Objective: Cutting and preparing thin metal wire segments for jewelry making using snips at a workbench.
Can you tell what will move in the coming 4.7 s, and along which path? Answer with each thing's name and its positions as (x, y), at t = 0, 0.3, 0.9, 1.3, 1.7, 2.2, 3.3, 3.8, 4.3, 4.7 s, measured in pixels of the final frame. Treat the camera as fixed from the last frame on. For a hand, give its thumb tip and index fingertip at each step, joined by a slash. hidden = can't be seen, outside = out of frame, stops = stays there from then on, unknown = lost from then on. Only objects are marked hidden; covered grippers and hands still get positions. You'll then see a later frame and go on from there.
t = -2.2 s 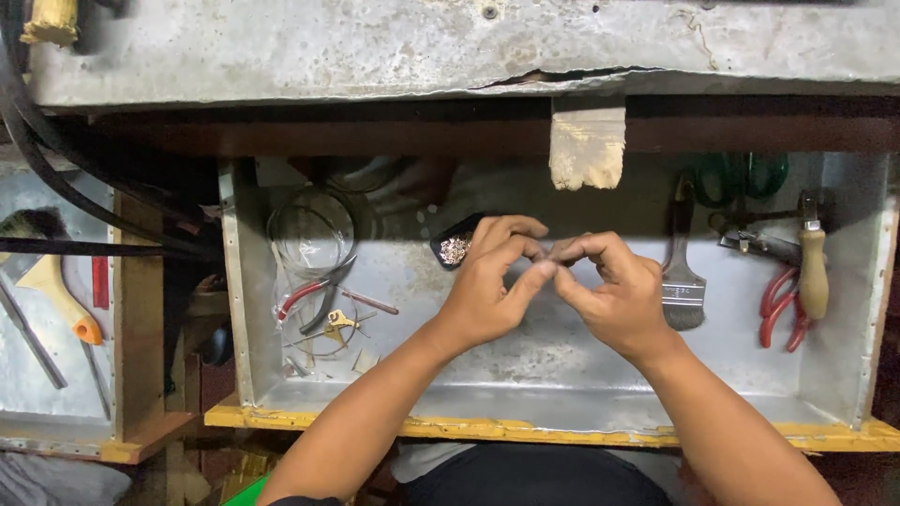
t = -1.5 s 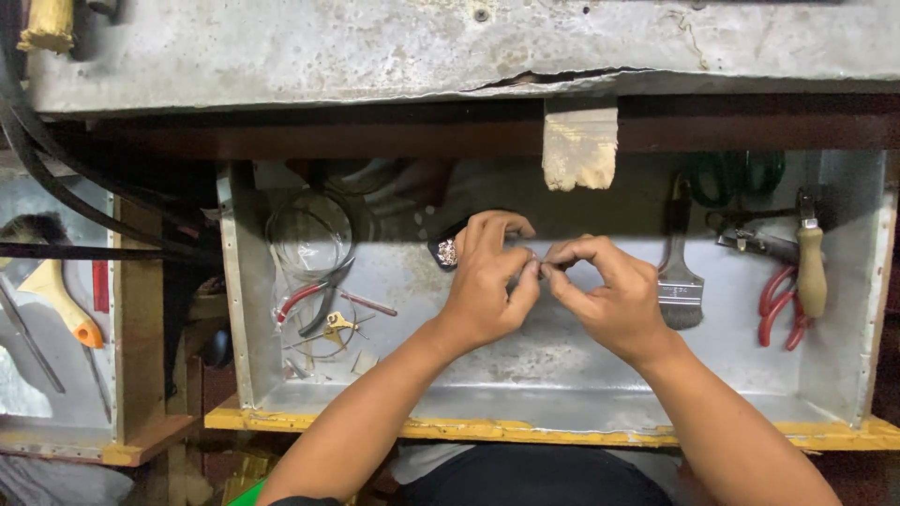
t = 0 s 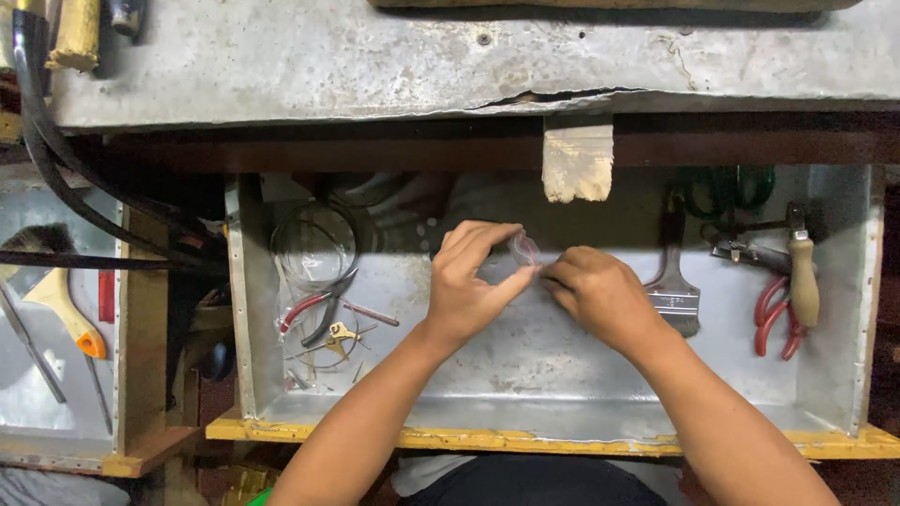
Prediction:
small clear zip bag: (522, 253) (528, 258) (540, 266) (547, 264) (549, 282) hidden (451, 345) stops
left hand: (530, 261)/(518, 227) (540, 267)/(527, 233) (549, 276)/(536, 246) (540, 265)/(542, 261) (542, 285)/(546, 288) (496, 411)/(505, 364) (340, 353)/(317, 348) (346, 386)/(330, 377) (380, 294)/(373, 283) (374, 231)/(368, 219)
right hand: (551, 284)/(548, 278) (563, 253)/(558, 253) (547, 272)/(564, 260) (552, 265)/(561, 257) (548, 287)/(558, 278) (491, 355)/(465, 329) (662, 337)/(669, 288) (662, 348)/(669, 296) (649, 327)/(664, 289) (653, 321)/(664, 281)

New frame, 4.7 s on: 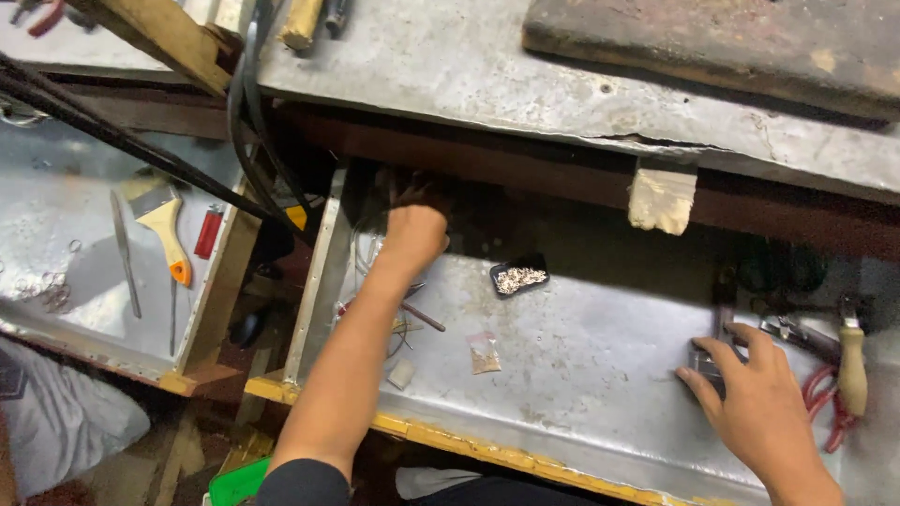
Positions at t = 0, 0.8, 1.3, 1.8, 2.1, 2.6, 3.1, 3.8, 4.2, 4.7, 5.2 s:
loose coil of thin wire: hidden hidden hidden (470, 208) (467, 202) (447, 185) (430, 173) (387, 167) (344, 158) (360, 171) (363, 162)
red-handled pliers: (832, 399) (832, 399) (842, 401) (845, 404) (836, 409) (865, 430) (850, 389) (841, 415) stops
jeweler's saw with wooden handle: (851, 365) (861, 347) (841, 363) stops
left hand: (437, 238)/(434, 227) (432, 246)/(427, 255) (435, 213)/(423, 226) (473, 203)/(434, 226) (462, 207)/(429, 219) (420, 195)/(408, 216) (389, 192)/(399, 211) (330, 176)/(364, 205) (271, 163)/(316, 192) (284, 162)/(333, 188) (289, 163)/(335, 183)
right hand: (685, 378)/(702, 342) (844, 363)/(868, 329) (855, 406)/(866, 400) (858, 399)/(873, 412) (832, 416)/(843, 428) (868, 433)/(879, 424) (859, 409)/(862, 393) outside (810, 288)/(800, 281) (537, 339)/(533, 337) (399, 298)/(404, 302)

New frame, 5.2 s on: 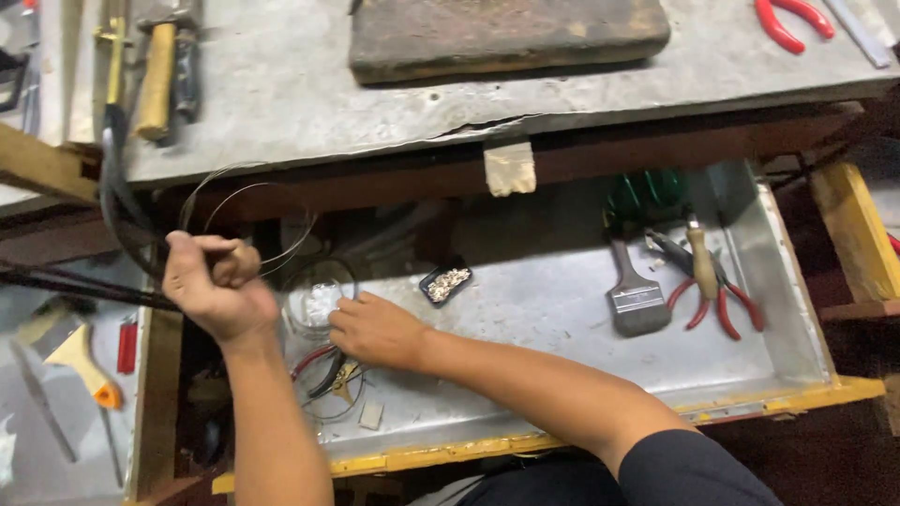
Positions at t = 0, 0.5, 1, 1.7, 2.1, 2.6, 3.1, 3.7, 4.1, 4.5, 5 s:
loose coil of thin wire: (250, 218) (235, 214) (270, 217) (299, 217) (337, 213) (401, 226) (418, 241) (439, 229) (428, 234) (459, 217) (546, 225)
pliers with one red and one black handle: (326, 363) (539, 302) (666, 245) (637, 199) (612, 309) (648, 269) (530, 302) (541, 279) (545, 270) (567, 274) (640, 226)
green-handled snips: (645, 194) (645, 194) (645, 194) (619, 236) (604, 260) (624, 260) (625, 247) stops
left hand: (175, 240)/(229, 245) (156, 246)/(210, 262) (190, 244)/(240, 262) (223, 235)/(269, 255) (272, 237)/(305, 258) (337, 246)/(367, 267) (355, 251)/(384, 255) (430, 252)/(433, 266) (437, 255)/(438, 266) (468, 265)/(473, 274) (468, 304)/(438, 261)
right hand: (337, 336)/(343, 338) (555, 286)/(526, 298) (687, 258)/(696, 237) (653, 204)/(650, 203) (615, 280)/(618, 267) (643, 281)/(650, 250) (532, 256)/(530, 281) (520, 266)/(502, 260) (515, 278)/(499, 268) (520, 279)/(516, 283) (594, 230)/(601, 232)

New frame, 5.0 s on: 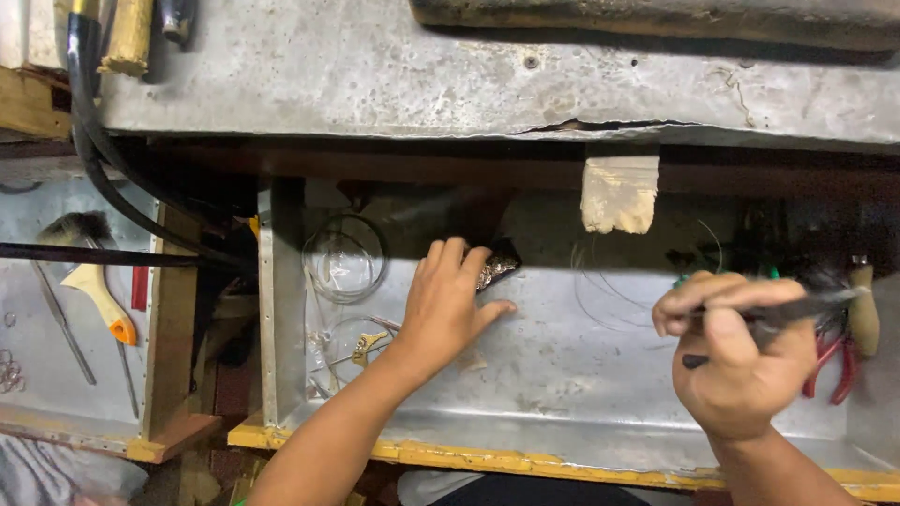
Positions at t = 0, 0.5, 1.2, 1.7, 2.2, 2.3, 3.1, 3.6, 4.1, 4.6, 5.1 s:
loose coil of thin wire: (644, 278) (645, 274) (575, 266) (524, 260) (543, 250) (569, 259) (569, 249) (570, 241) (570, 237) (539, 244) (526, 249)
pliers with one red and one black handle: (780, 312) (759, 280) (632, 311) (600, 322) (626, 330) (627, 328) (586, 354) (590, 377) (600, 359) (609, 340) (628, 341)
small black tray of metal bits: (492, 266) (510, 281) (522, 319) (523, 323) (529, 322) (534, 321) (523, 309) (517, 302) (522, 306) (518, 307) (525, 304)
left hand: (510, 310)/(485, 254) (494, 303)/(496, 275) (579, 357)/(566, 318) (525, 310)/(531, 296) (518, 248)/(525, 232) (524, 266)/(535, 251) (570, 355)/(584, 329) (576, 372)/(587, 353) (587, 368)/(587, 357) (571, 351)/(570, 340) (547, 335)/(550, 313)
right hand: (715, 312)/(722, 311) (708, 281)/(708, 279) (591, 305)/(593, 312) (570, 323)/(572, 298) (594, 329)/(577, 327) (600, 336)/(577, 339) (561, 361)/(555, 367) (552, 360)/(544, 351) (565, 352)/(552, 335) (585, 325)/(572, 310) (611, 358)/(599, 297)

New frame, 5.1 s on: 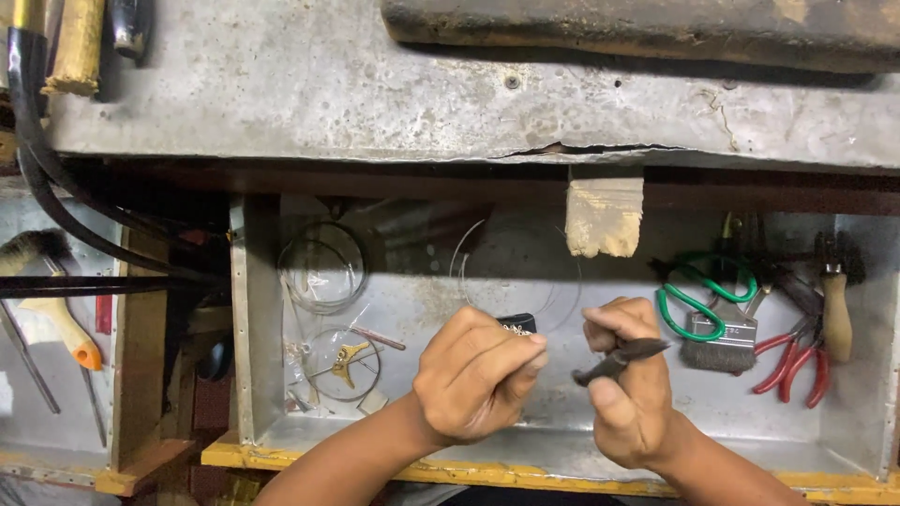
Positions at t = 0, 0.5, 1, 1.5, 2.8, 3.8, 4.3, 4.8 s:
loose coil of thin wire: (516, 274) (516, 271) (533, 268) (532, 267) (512, 278) (455, 273) (433, 273) (422, 267)
pliers with one red and one black handle: (619, 361) (572, 372) (572, 370) (571, 368) (613, 372) (669, 416) stops
green-handled snips: (709, 298) (709, 298) (709, 298) (709, 298) (709, 298) (709, 298) (733, 343) (711, 370)
dark-handled paintbrush: (721, 320) (721, 320) (721, 320) (721, 320) (721, 320) (724, 321) (729, 353) (762, 366)
left hand: (540, 365)/(541, 341) (539, 366)/(544, 341) (547, 378)/(555, 354) (549, 379)/(555, 355) (535, 351)/(536, 328) (511, 299)/(509, 289) (497, 290)/(497, 289) (486, 273)/(484, 282)
right hand: (602, 380)/(588, 314) (557, 370)/(551, 367) (561, 360)/(548, 346) (566, 356)/(551, 343) (590, 389)/(598, 317) (706, 340)/(735, 310) (787, 361)/(755, 341) (747, 390)/(788, 306)

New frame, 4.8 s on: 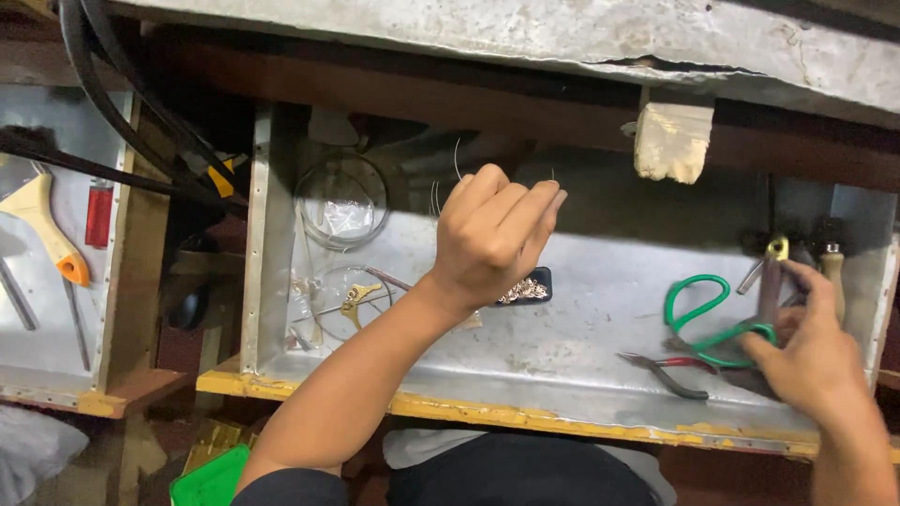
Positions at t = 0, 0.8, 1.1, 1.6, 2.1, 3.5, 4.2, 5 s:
loose coil of thin wire: (485, 176) (445, 165) (433, 165) (451, 174) (549, 205) (577, 194) (579, 173) (583, 172)
pliers with one red and one black handle: (667, 370) (667, 370) (667, 370) (667, 370) hidden (655, 272) (602, 275) (601, 276)
green-handled snips: (714, 325) (702, 310) stops
small black tray of metal bits: (525, 287) (525, 287) (497, 323) (459, 359) (459, 359) (459, 359) hidden hidden
dark-handled paintbrush: (764, 320) (575, 292) (543, 326) (528, 372) (629, 328) (781, 261) stops
left hand: (553, 185)/(548, 196) (541, 178)/(541, 174) (527, 168)/(531, 166) (554, 188)/(543, 190) (601, 247)/(599, 251) (588, 211)/(588, 195) (598, 254)/(598, 242) (603, 258)/(601, 240)
right hand: (746, 344)/(790, 268) (569, 313)/(556, 263) (544, 349)/(535, 321) (523, 394)/(498, 358) (624, 349)/(634, 329) (617, 282)/(624, 247) (599, 257)/(585, 245) (600, 251)/(590, 244)

